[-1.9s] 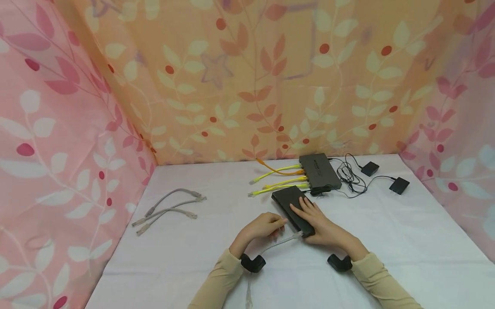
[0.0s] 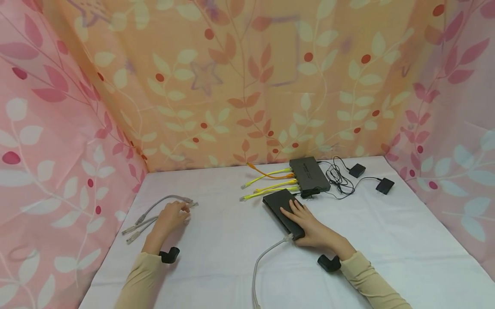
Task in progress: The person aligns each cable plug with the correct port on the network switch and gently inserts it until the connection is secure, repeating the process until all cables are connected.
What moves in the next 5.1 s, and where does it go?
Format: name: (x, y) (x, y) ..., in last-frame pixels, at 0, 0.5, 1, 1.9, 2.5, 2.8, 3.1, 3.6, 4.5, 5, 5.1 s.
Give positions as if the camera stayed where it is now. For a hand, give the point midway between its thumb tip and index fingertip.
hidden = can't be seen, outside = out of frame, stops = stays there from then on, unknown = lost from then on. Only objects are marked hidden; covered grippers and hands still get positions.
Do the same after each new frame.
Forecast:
light gray ethernet cable: (153, 219) (153, 220) (152, 220) (159, 224) (167, 228) (175, 229) (209, 220) (226, 219) (249, 214) (258, 214) (261, 217)
left hand: (186, 215) (182, 223) (182, 222) (186, 219) (196, 221) (203, 222) (213, 223) (231, 221) (252, 217) (260, 220) (262, 222)

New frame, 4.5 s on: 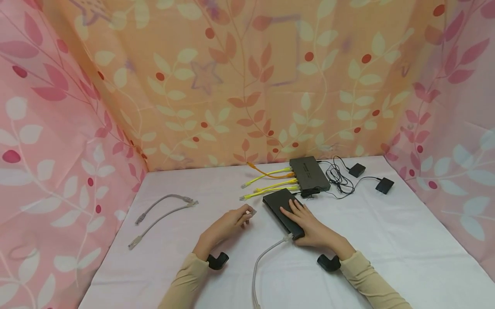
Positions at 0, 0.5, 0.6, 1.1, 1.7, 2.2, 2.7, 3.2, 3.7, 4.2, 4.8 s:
light gray ethernet cable: (249, 214) (259, 213) (262, 216) (234, 242) (241, 244) (241, 241) stops
left hand: (252, 217) (260, 219) (262, 222) (273, 229) (276, 234) (279, 232) stops

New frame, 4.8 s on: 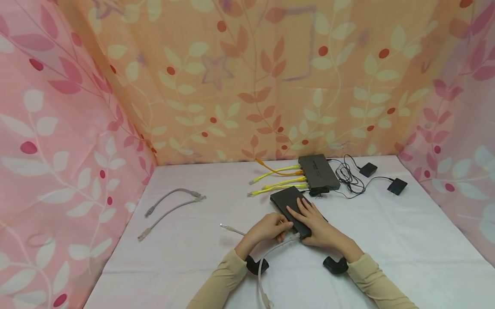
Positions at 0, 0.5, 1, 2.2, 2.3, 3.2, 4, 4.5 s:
light gray ethernet cable: (169, 211) (169, 211) (169, 211) (169, 211) (169, 211) (167, 215) (175, 222) (208, 202)
left hand: (290, 231) (279, 219) (255, 211) (204, 203) (202, 203) (197, 201) (203, 202) (211, 199)

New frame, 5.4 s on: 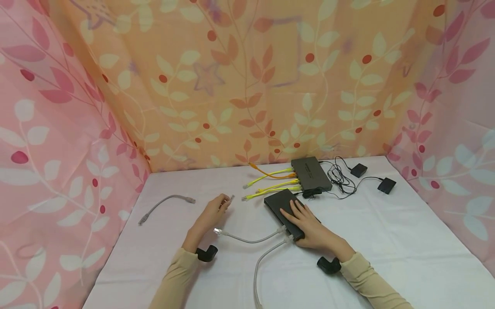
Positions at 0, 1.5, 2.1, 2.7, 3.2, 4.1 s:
light gray ethernet cable: (224, 204) (239, 229) (234, 236) (239, 238) stops
left hand: (229, 203) (262, 221) (271, 225) (273, 225) stops

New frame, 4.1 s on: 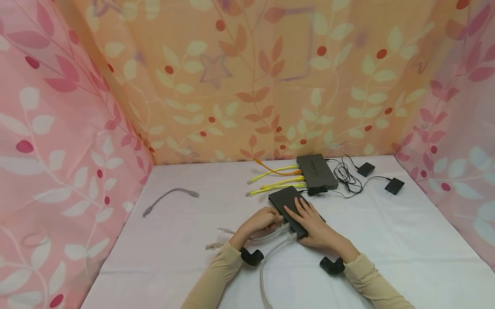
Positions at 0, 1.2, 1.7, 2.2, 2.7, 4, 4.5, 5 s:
left hand: (280, 223) (281, 223) (282, 222) (282, 222) (278, 221) (227, 198) (201, 190) (187, 187)

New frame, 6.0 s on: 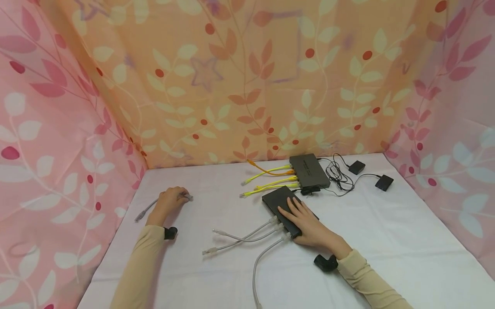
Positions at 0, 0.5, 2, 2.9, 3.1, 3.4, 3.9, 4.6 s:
darker gray ethernet cable: (160, 199) (160, 204) (189, 212) (202, 220) (206, 219) (213, 221) (223, 225) (233, 227)
left hand: (185, 198) (187, 198) (209, 202) (230, 206) (234, 208) (240, 210) (249, 212) (260, 217)

